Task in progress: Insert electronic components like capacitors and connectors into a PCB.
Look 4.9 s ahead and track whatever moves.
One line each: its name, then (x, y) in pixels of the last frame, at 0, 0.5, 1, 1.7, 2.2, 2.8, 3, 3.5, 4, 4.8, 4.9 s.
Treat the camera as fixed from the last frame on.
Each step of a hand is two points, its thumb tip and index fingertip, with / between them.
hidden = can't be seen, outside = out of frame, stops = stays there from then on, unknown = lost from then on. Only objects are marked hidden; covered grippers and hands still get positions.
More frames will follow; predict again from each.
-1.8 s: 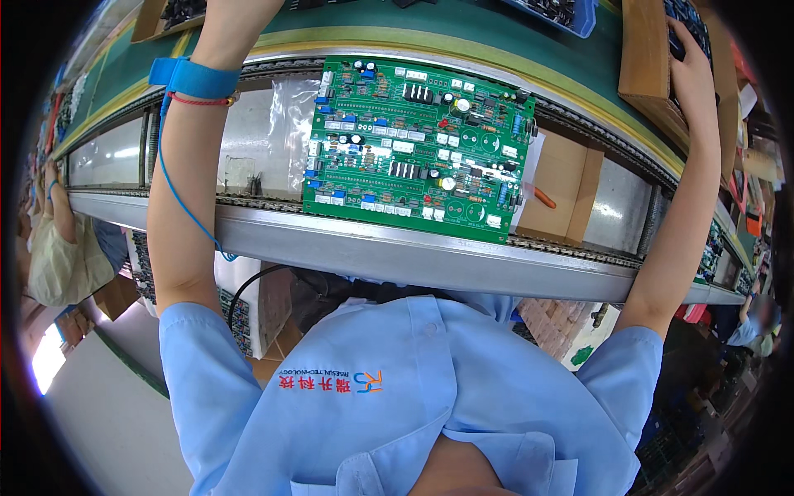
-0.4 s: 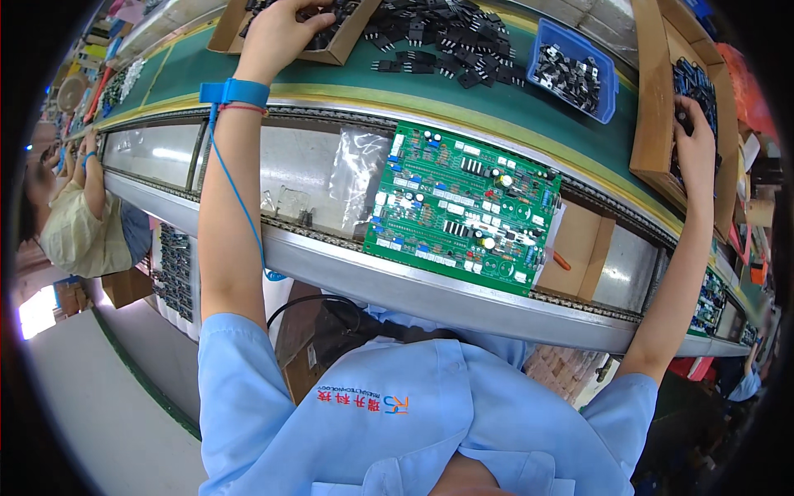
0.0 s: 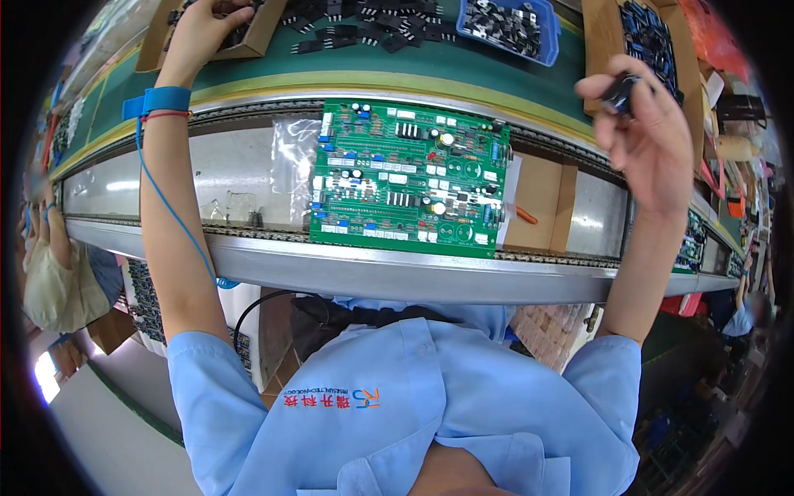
black electrolytic capacitor with silver top: (619, 91) (559, 131) (540, 135) hidden hidden (523, 155) (515, 155) (488, 158) (485, 159) (478, 165) (478, 165)
black electrolytic capacitor with silver top: hidden hidden (560, 129) hidden hidden (556, 144) (549, 134) (521, 151) (514, 156) (546, 150) (550, 150)
black cylindrical inductor: hidden hidden (454, 148) (458, 159) (457, 166) (458, 159) stops
black cylindrical inductor: hidden hidden hidden hidden hidden hidden hidden hidden hidden (443, 185) (448, 213)
left hand: (249, 11)/(242, 8) outside (437, 161)/(460, 140) (439, 160)/(459, 148) (437, 164)/(456, 153) outside (223, 16)/(216, 13) (238, 17)/(234, 16) outside (435, 199)/(437, 166) (432, 218)/(445, 188)
right hand: (651, 82)/(611, 60) (582, 109)/(543, 112) (543, 122)/(515, 112) (526, 124)/(515, 126) (524, 128)/(514, 128) (524, 165)/(511, 145) (525, 150)/(511, 138) (491, 173)/(496, 150) (488, 174)/(497, 149) (516, 155)/(523, 133) (515, 155)/(526, 143)

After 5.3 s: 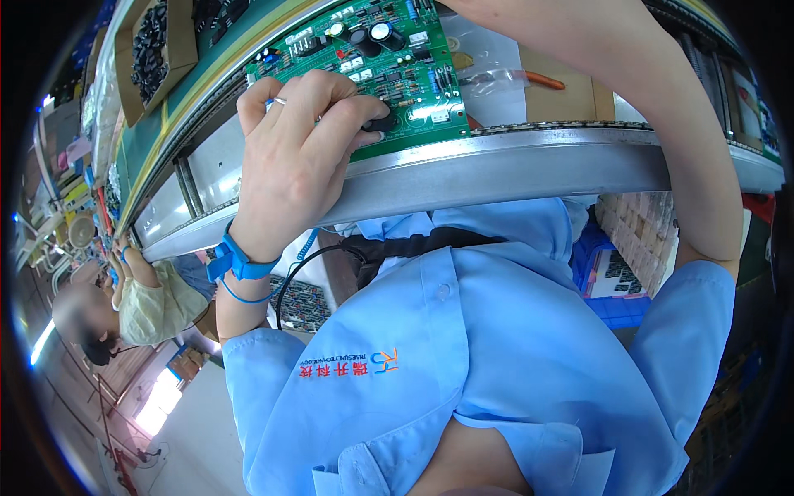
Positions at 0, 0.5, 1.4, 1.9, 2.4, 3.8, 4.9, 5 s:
black electrolytic capacitor with silver top: hidden hidden (411, 15) (427, 105) (426, 110) (427, 122) stops
flat black transistor: hidden hidden hidden hidden hidden (326, 40) (355, 45) (355, 45)
left hand: (368, 134)/(375, 112) (362, 137)/(377, 115) (254, 1)/outside (216, 2)/(204, 3) (203, 1)/outside (305, 51)/(293, 41) (270, 3)/(254, 3) (237, 2)/outside
right hand: outside outside outside/(391, 7) (454, 100)/(433, 96) (463, 101)/(423, 103) outside outside outside

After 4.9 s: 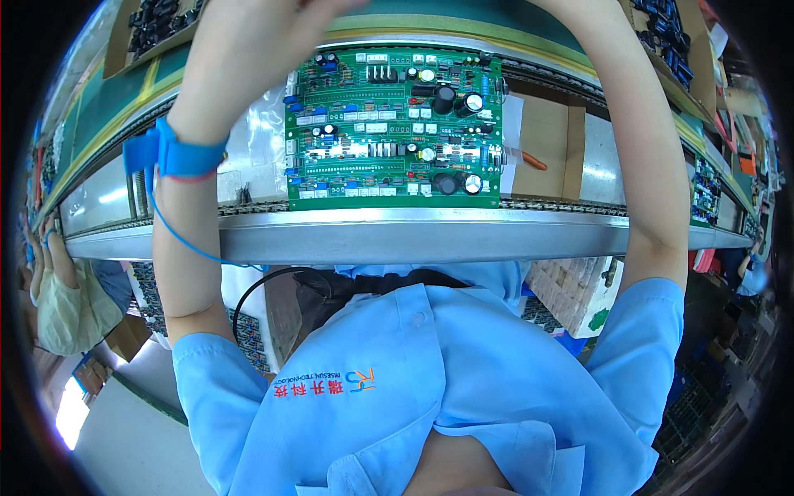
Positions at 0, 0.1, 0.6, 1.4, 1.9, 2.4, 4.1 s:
small black component with metal tab: hidden hidden hidden (450, 33) (450, 60) (444, 66) (444, 56)
left hand: (351, 7)/outside outside outside outside outside outside (390, 171)/(402, 158)
right hand: outside outside outside (463, 29)/(448, 21) (454, 39)/(430, 18) (453, 41)/(422, 19) (543, 8)/outside

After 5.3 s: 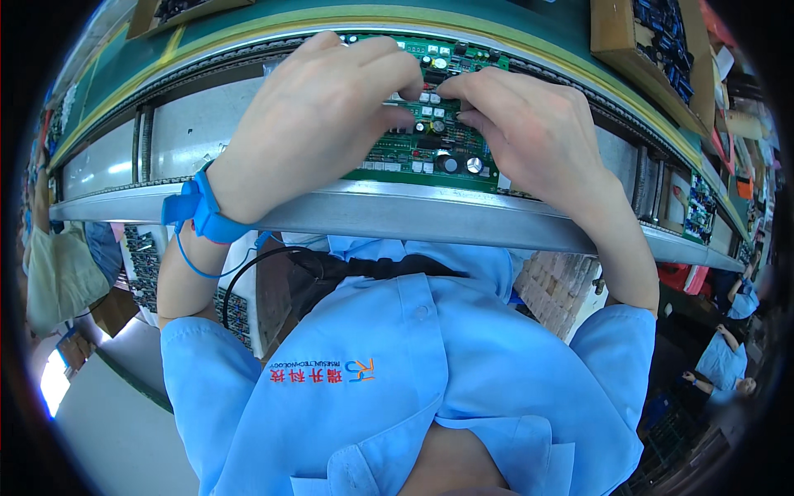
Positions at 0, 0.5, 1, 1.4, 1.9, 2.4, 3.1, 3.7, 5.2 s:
narrow green circuit board: hidden hidden hidden (186, 252) (179, 241) (180, 249) (109, 198) outside outside
left hand: (396, 115)/(401, 97) (363, 61)/(354, 51) (126, 242)/(122, 244) (181, 247)/(176, 256) (183, 244)/(165, 244) (190, 253)/(180, 255) (105, 201)/(100, 166) outside outside
right hand: (481, 115)/(454, 97) (470, 118)/(443, 97) (548, 78)/(537, 65) (547, 78)/(537, 67) (535, 73)/(530, 63) (532, 73)/(526, 59) (501, 21)/outside outside outside

